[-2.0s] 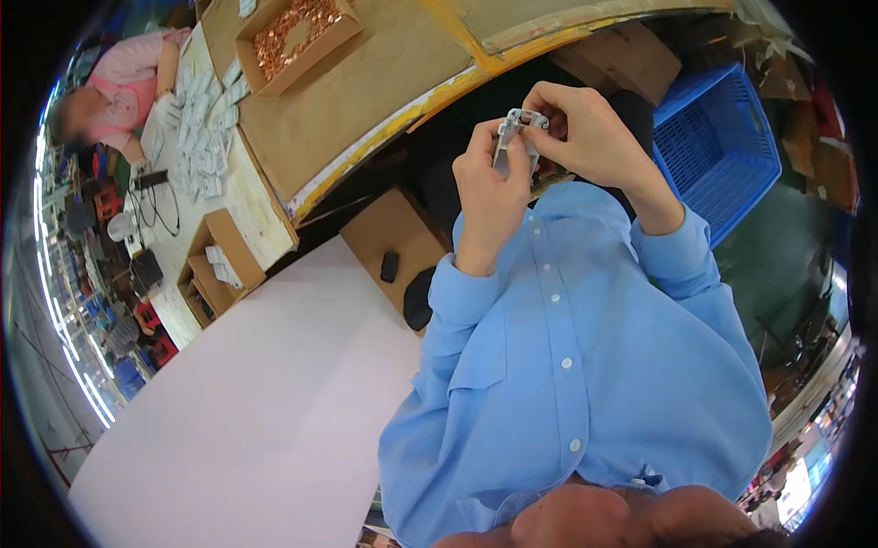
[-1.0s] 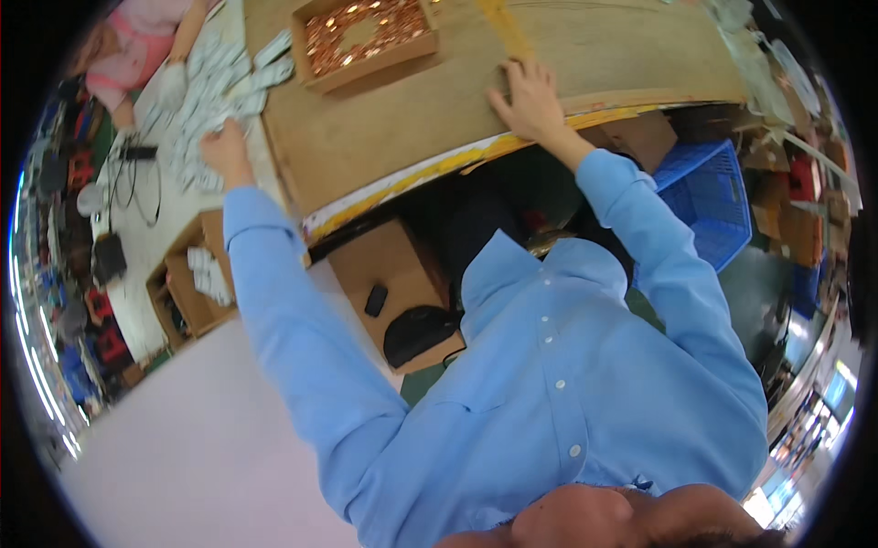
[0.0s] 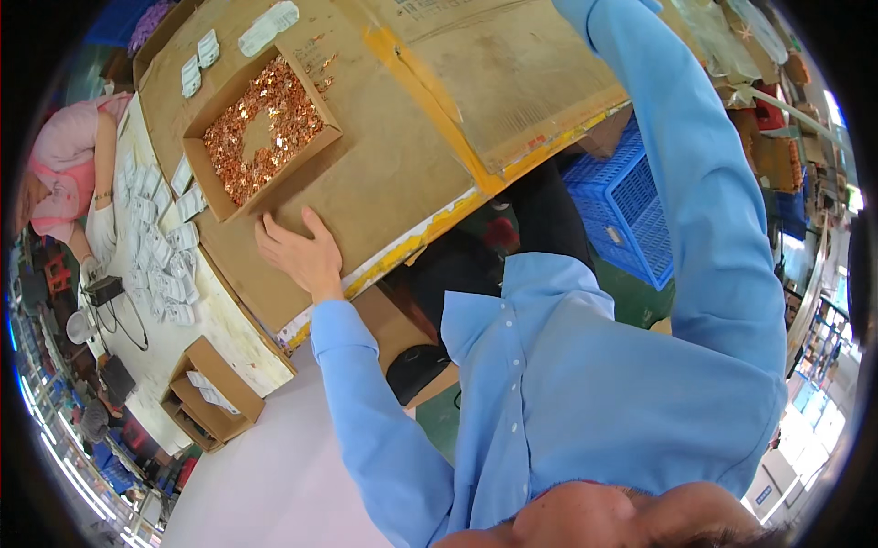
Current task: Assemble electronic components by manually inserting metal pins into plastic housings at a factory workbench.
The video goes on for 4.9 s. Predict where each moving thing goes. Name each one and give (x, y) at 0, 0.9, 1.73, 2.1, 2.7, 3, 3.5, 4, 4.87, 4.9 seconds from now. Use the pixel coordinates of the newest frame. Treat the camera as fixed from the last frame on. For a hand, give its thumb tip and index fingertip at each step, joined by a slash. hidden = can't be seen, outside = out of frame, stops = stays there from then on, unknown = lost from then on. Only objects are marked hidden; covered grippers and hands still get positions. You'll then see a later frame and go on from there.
white plastic housing: hidden (361, 106) (300, 198) (304, 202) (306, 198) (308, 196) (294, 206) (437, 284) (552, 323) (551, 321)
small copper pin: hidden hidden hidden hidden hidden hidden (308, 117) (470, 272) hidden hidden
left hand: (307, 209)/(267, 213) (324, 207)/(280, 202) (304, 208)/(302, 217) (304, 210)/(303, 217) (307, 207)/(303, 214) (307, 204)/(304, 211) (292, 211)/(292, 207) (457, 296)/(435, 270) (549, 330)/(542, 305) (549, 329)/(540, 304)
right hand: outside (355, 101)/(346, 102) (248, 116)/(247, 107) (255, 135)/(251, 123) (261, 125)/(261, 112) (262, 119)/(259, 108) (315, 128)/(320, 120) (479, 278)/(481, 272) (560, 321)/(571, 309) (559, 318)/(571, 302)

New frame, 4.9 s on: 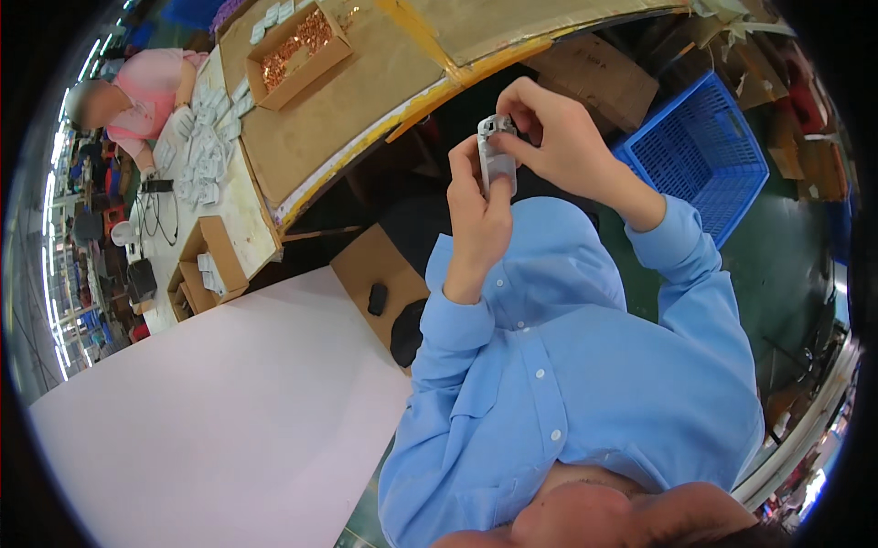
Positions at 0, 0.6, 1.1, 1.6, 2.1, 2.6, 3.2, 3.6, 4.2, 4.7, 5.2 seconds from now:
white plastic housing: (497, 152) (466, 141) (458, 123) (459, 125) (478, 134) (461, 137) (365, 157) (236, 173) hidden hidden hidden
left hand: (500, 169)/(485, 137) (455, 134)/(470, 134) (451, 117)/(461, 123) (456, 121)/(464, 126) (477, 132)/(481, 133) (460, 135)/(463, 137) (356, 144)/(363, 140) (226, 161)/(236, 160) (286, 145)/(264, 148) (305, 135)/(282, 136) (296, 137)/(279, 142)
right hand: (500, 141)/(508, 120) (470, 133)/(475, 117) (457, 113)/(471, 103) (465, 118)/(470, 107) (485, 127)/(491, 117) (464, 131)/(468, 120) (405, 105)/(407, 92) (415, 54)/(432, 60) (442, 1)/(456, 10) outside outside

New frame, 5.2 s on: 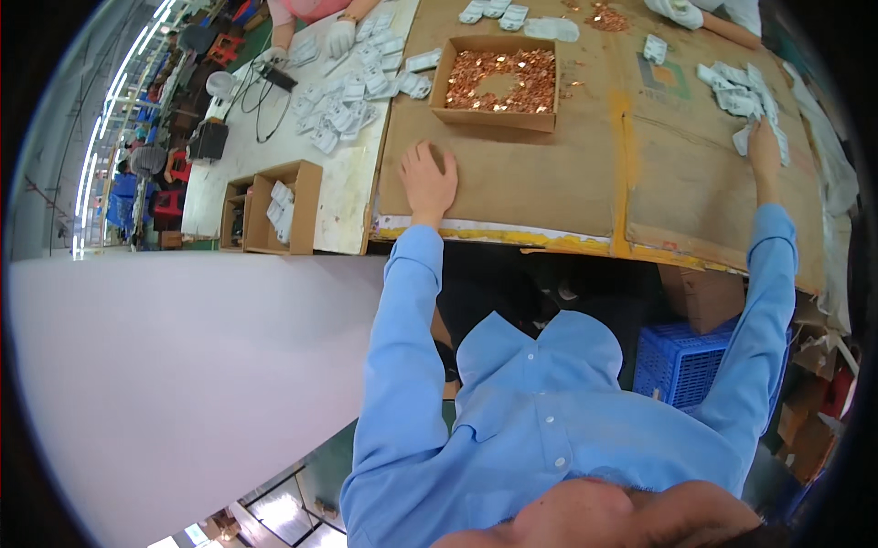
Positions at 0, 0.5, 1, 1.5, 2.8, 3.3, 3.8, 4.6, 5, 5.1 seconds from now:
white plastic housing: hidden (641, 129) (444, 228) (468, 235) (526, 258) (556, 283) stops
small copper pin: hidden hidden hidden hidden (587, 139) (636, 244) (608, 287) (596, 287) (583, 282) (574, 288)
left hand: (448, 155)/(429, 144) (476, 166)/(458, 148) (444, 222)/(439, 213) (468, 225)/(463, 211) (531, 251)/(527, 230) (566, 279)/(563, 256) (559, 288)/(561, 269) stops
right hand: (752, 119)/(760, 120) (666, 125)/(662, 131) (507, 211)/(510, 203) (539, 76)/(536, 76) (587, 134)/(591, 138) (643, 247)/(635, 233) (615, 284)/(613, 280) (605, 287)/(601, 278) (589, 293)/(588, 282) (582, 292)/(579, 280)

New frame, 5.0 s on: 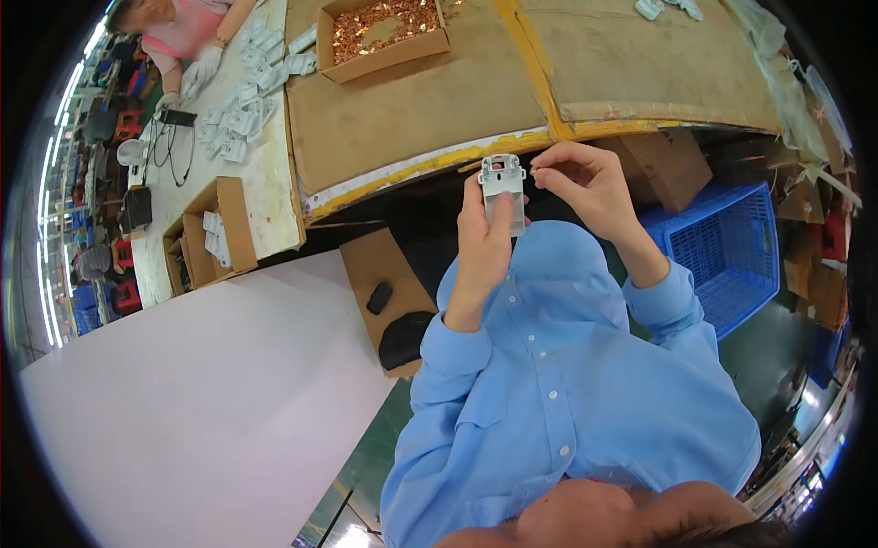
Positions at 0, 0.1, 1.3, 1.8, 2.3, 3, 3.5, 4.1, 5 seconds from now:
white plastic housing: (502, 192) (503, 193) (507, 202) (514, 206) (520, 208) (519, 202) (454, 187) (250, 121) (279, 95)
white plastic housing: (649, 7) (649, 7) (649, 7) (649, 7) (649, 7) (649, 7) (649, 7) (649, 7) (510, 65)
left hand: (507, 195)/(504, 175) (506, 194)/(503, 172) (502, 200)/(514, 190) (510, 199)/(522, 198) (518, 200)/(527, 201) (519, 203)/(525, 197) (443, 191)/(446, 203) (258, 127)/(240, 137) (442, 156)/(430, 141)
right hand: (542, 180)/(536, 169) (534, 182)/(526, 171) (516, 193)/(517, 175) (522, 194)/(532, 185) (528, 198)/(540, 187) (527, 198)/(534, 182) (479, 169)/(486, 146) (553, 76)/(557, 71) (554, 93)/(547, 84)

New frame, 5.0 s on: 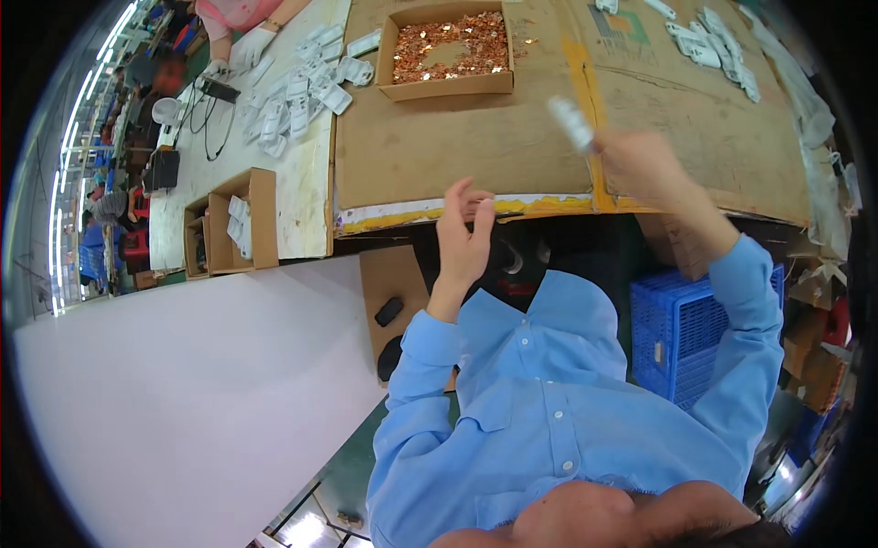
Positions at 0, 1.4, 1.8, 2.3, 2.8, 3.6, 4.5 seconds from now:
white plastic housing: (572, 125) (441, 265) (444, 258) (452, 252) (479, 261) (519, 287) (526, 290)
small copper pin: hidden hidden hidden hidden (548, 134) (571, 282) (525, 278)
left hand: (486, 201)/(477, 182) (445, 250)/(453, 242) (448, 245)/(454, 240) (456, 234)/(462, 231) (481, 240)/(485, 235) (528, 269)/(527, 266) (524, 295)/(535, 268)
right hand: (607, 160)/(602, 149) (479, 38)/(474, 32) (473, 45)/(471, 37) (473, 42)/(476, 40) (547, 142)/(552, 139) (577, 286)/(579, 277) (530, 285)/(532, 275)

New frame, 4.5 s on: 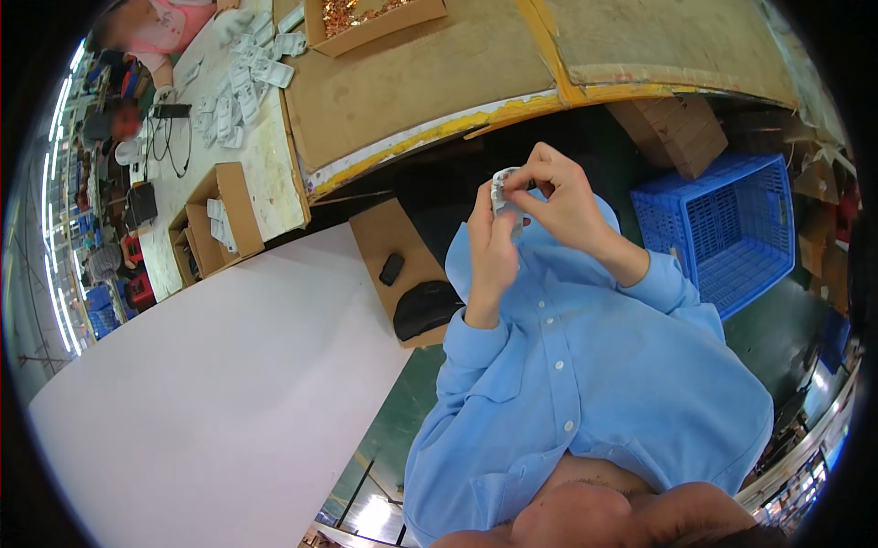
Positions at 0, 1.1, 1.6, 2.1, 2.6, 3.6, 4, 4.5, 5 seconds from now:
white plastic housing: (506, 196) (505, 202) (509, 202) (516, 196) (516, 200) (520, 200) (525, 192) (526, 187) (521, 195)
left hand: (509, 206)/(514, 176) (497, 210)/(508, 188) (497, 194)/(515, 185) (513, 191)/(525, 192) (512, 196)/(522, 195) (523, 199)/(530, 195) (526, 198)/(532, 187) stops
right hand: (512, 194)/(512, 183) (505, 200)/(512, 172) (520, 187)/(528, 173) (522, 188)/(538, 176) (521, 192)/(537, 180) (529, 196)/(543, 181) (532, 191)/(549, 177) stops

